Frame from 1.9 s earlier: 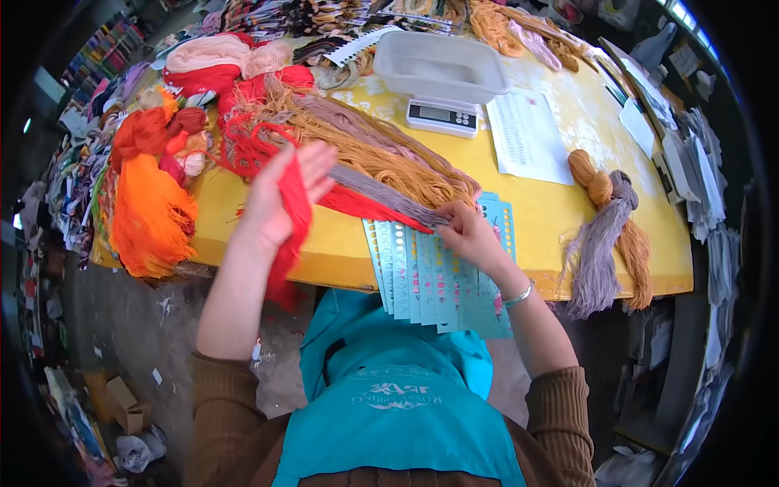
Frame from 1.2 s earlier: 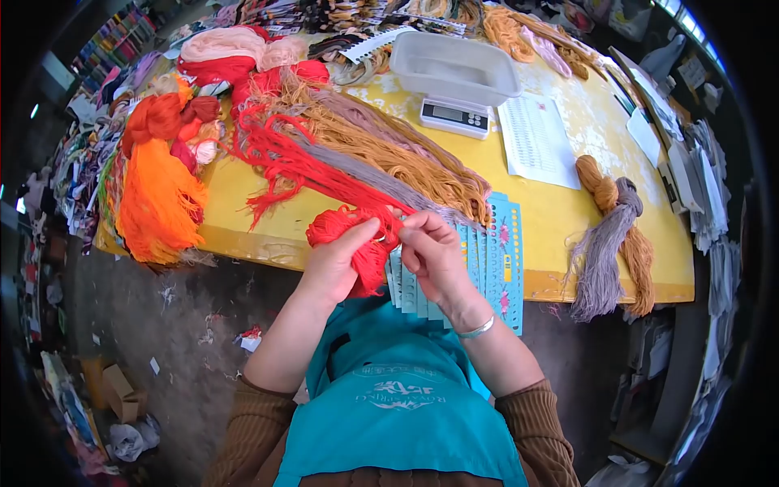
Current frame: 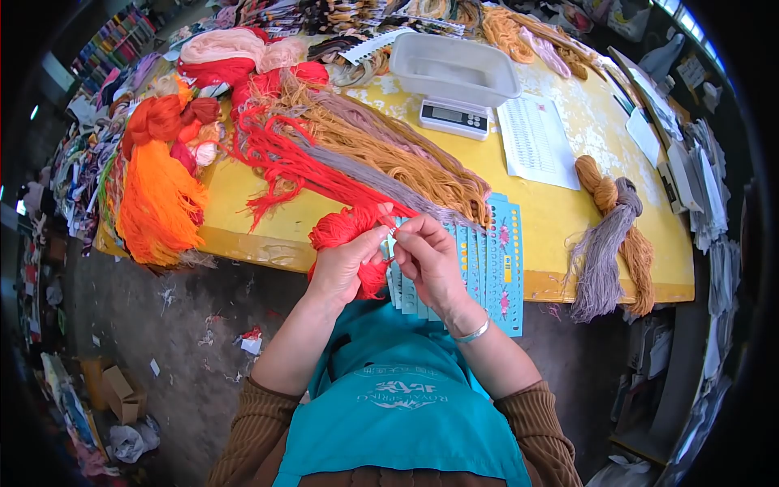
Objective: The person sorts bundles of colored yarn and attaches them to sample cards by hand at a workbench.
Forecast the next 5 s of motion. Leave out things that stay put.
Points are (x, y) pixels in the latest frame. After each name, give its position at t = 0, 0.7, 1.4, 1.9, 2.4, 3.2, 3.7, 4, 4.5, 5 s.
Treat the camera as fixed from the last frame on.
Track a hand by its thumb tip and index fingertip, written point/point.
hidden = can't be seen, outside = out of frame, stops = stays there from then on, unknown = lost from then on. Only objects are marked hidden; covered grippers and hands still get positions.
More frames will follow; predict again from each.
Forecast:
red yarn skein: (351, 240) (351, 239) (356, 250) (366, 249) (357, 243) (355, 258) (365, 250) (365, 250) (355, 254) (252, 285)
left hand: (383, 229)/(385, 207) (384, 230)/(386, 208) (351, 231)/(372, 225) (360, 217)/(402, 208) (373, 234)/(383, 212) (354, 218)/(375, 228) (364, 217)/(396, 216) (372, 220)/(396, 217) (363, 226)/(373, 230) (151, 262)/(151, 276)
right hand: (402, 233)/(402, 235) (405, 231)/(405, 233) (408, 249)/(400, 253) (391, 241)/(391, 236) (399, 238)/(400, 238) (409, 229)/(410, 235) (391, 237)/(389, 233) (397, 236)/(399, 235) (393, 247)/(393, 248) (541, 159)/(549, 176)

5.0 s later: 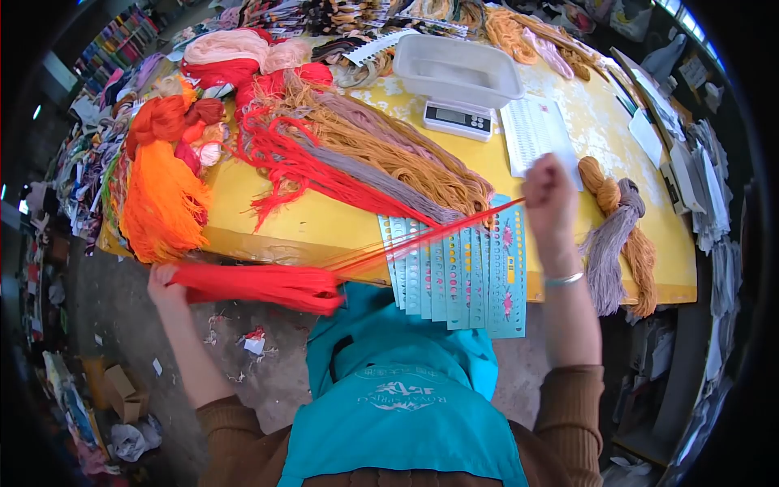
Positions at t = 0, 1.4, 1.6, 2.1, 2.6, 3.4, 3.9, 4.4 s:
red yarn skein: (256, 285) (418, 238) (413, 237) (410, 242) (410, 236) (398, 235) (412, 237) (364, 256)
thin bunch of red yarn strands: (438, 231) (558, 247) (554, 247) (554, 246) (557, 247) (552, 246) (553, 246) (413, 204)
left hand: (155, 262)/(155, 276) (468, 225)/(466, 231) (458, 222)/(458, 227) (468, 239)/(465, 232) (465, 236)/(466, 243) (441, 224)/(442, 234) (467, 234)/(461, 248) (358, 172)/(347, 188)
right hand: (544, 160)/(552, 177) (481, 237)/(480, 228) (484, 228)/(481, 224) (482, 232)/(483, 228) (480, 231)/(481, 229) (469, 236)/(475, 233) (468, 225)/(474, 224) (471, 218)/(474, 222)

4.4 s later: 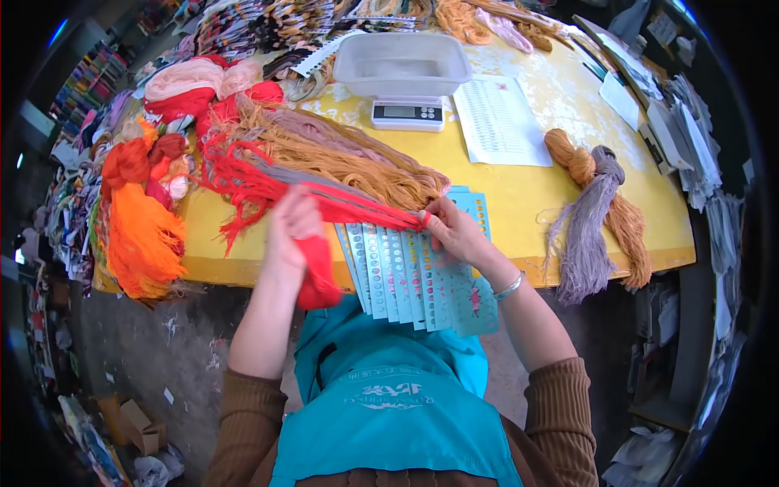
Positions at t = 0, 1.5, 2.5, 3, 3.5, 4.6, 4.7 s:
red yarn skein: (316, 268) (241, 248) (317, 264) (316, 255) (319, 253) (331, 266) (332, 266)
thin bunch of red yarn strands: (359, 209) (321, 185) hidden hidden hidden hidden hidden
left hand: (299, 187)/(290, 205) (237, 148)/(246, 145) (324, 223)/(365, 216) (347, 240)/(353, 216) (345, 232)/(357, 215) (327, 223)/(369, 217) (328, 224)/(369, 219)
right hand: (423, 214)/(430, 217) (419, 242)/(428, 224) (378, 227)/(377, 231) (363, 245)/(363, 246) (373, 236)/(374, 237) (348, 251)/(349, 238) (348, 251)/(349, 241)

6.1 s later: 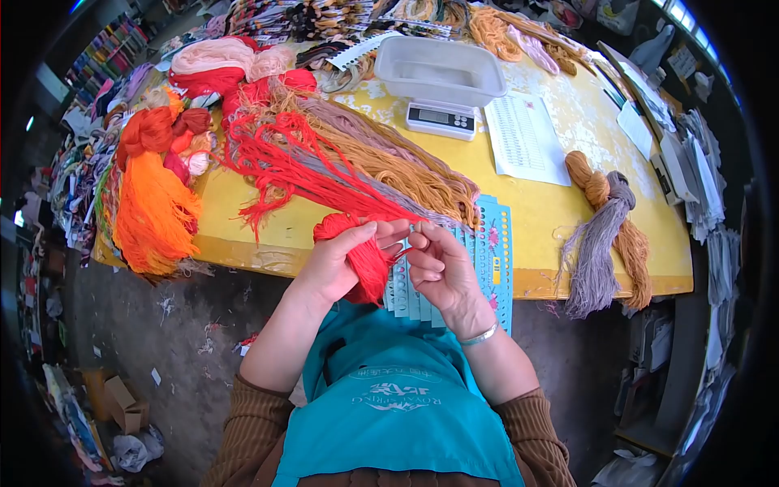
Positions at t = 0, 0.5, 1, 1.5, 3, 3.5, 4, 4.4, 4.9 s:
red yarn skein: (363, 256) (367, 256) (293, 262) (220, 298) (400, 243) (394, 247) (401, 243) (386, 237) (407, 238)
thin bunch of red yarn strands: hidden hidden (388, 248) (579, 222) (559, 242) stops
teal punched sample card: hidden hidden hidden (458, 278) (468, 290) stops
left hand: (371, 229)/(391, 228) (380, 225)/(405, 218) (237, 200)/(239, 209) (106, 262)/(108, 261) (460, 236)/(460, 238) (462, 247)/(460, 238) (459, 239)/(461, 238) (425, 239)/(420, 252) (458, 235)/(460, 251)
right hand: (427, 226)/(425, 230) (404, 236)/(404, 234) (443, 227)/(438, 235) (710, 199)/(708, 194) (473, 227)/(470, 226) (475, 235)/(473, 234) (470, 240)/(470, 237) (464, 244)/(465, 239) (458, 243)/(466, 236)

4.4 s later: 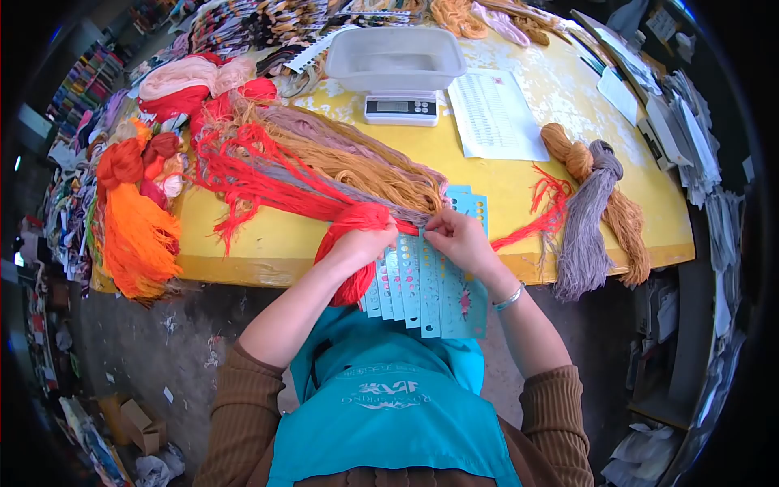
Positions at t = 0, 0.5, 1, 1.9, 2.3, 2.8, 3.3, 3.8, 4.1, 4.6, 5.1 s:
red yarn skein: (352, 237) (367, 237) (375, 234) (322, 249) (318, 235) (230, 239) (238, 254) (277, 325) (250, 297) (332, 264) (342, 267)
thin bunch of red yarn strands: (536, 226) (534, 226) (536, 224) (390, 232) (390, 231) (315, 175) hidden hidden hidden hidden hidden
teal punched sample card: (443, 282) (443, 283) (446, 282) (430, 285) (427, 279) (431, 264) (431, 264) hidden hidden hidden hidden
left hand: (392, 235)/(389, 248) (419, 229)/(425, 245) (427, 232)/(420, 243) (371, 234)/(365, 233) (365, 223)/(364, 224) (197, 123)/(200, 123) (219, 202)/(232, 196) (271, 293)/(284, 295) (284, 294)/(293, 269) (320, 222)/(361, 207) (337, 232)/(376, 219)

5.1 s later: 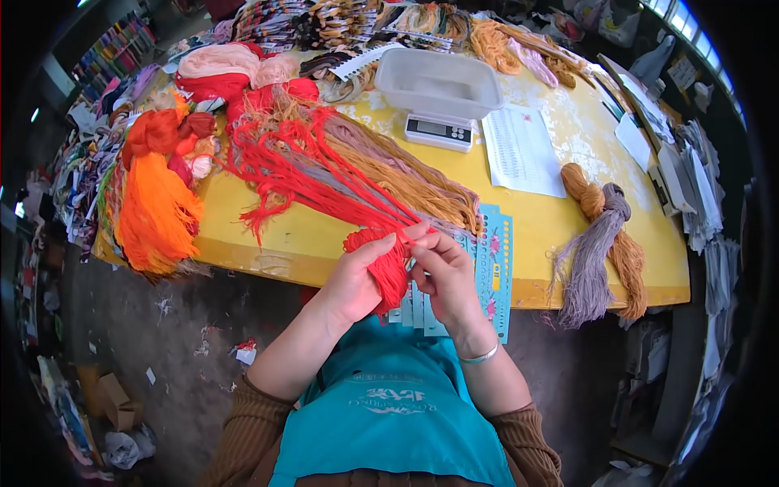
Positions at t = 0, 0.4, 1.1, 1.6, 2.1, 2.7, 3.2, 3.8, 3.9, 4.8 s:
red yarn skein: (385, 268) (373, 254) (367, 252) (377, 265) (373, 265) (375, 265) (373, 265) (244, 284) (250, 293) (416, 254)
thin bunch of red yarn strands: hidden hidden hidden hidden hidden hidden hidden (456, 233) (505, 233) (559, 259)
left hand: (387, 234)/(420, 228) (400, 247)/(403, 222) (393, 245)/(402, 234) (380, 231)/(409, 229) (383, 238)/(407, 230) (388, 240)/(408, 236) (383, 238)/(405, 236) (129, 262)/(128, 272) (115, 274)/(116, 287) (482, 261)/(476, 260)
right hand: (418, 249)/(418, 249) (417, 252)/(415, 252) (410, 255)/(409, 256) (398, 252)/(398, 252) (405, 252)/(408, 256) (415, 246)/(413, 251) (419, 245)/(417, 249) (588, 172)/(590, 187) (639, 179)/(639, 192) (478, 275)/(474, 228)

